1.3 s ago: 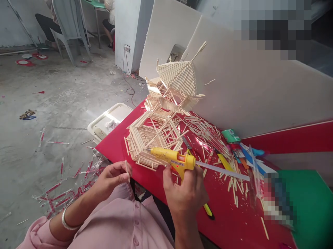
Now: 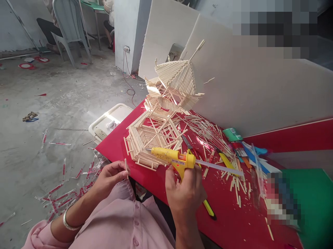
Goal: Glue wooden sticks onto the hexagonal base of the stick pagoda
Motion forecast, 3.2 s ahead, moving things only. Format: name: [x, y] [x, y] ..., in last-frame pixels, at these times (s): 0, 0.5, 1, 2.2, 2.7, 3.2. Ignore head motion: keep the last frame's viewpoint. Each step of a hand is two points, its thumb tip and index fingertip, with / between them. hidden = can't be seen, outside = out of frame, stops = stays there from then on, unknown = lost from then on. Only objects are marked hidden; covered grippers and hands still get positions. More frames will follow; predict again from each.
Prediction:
yellow hot glue gun: [176, 158] [189, 166] [203, 177] [222, 186] [210, 204] [214, 229]
short wooden stick: [126, 168] [128, 170] [134, 171] [145, 178] [162, 188] hidden
left hand: [128, 172]/[127, 173] [130, 174]/[129, 176] [134, 176]/[136, 179] [137, 177]/[146, 177] [147, 185]/[159, 187] [148, 189]/[160, 193]
right hand: [174, 163]/[183, 160] [186, 170]/[195, 165] [196, 178]/[212, 171] [221, 190]/[217, 194] [215, 206]/[215, 202] [164, 179]/[164, 185]

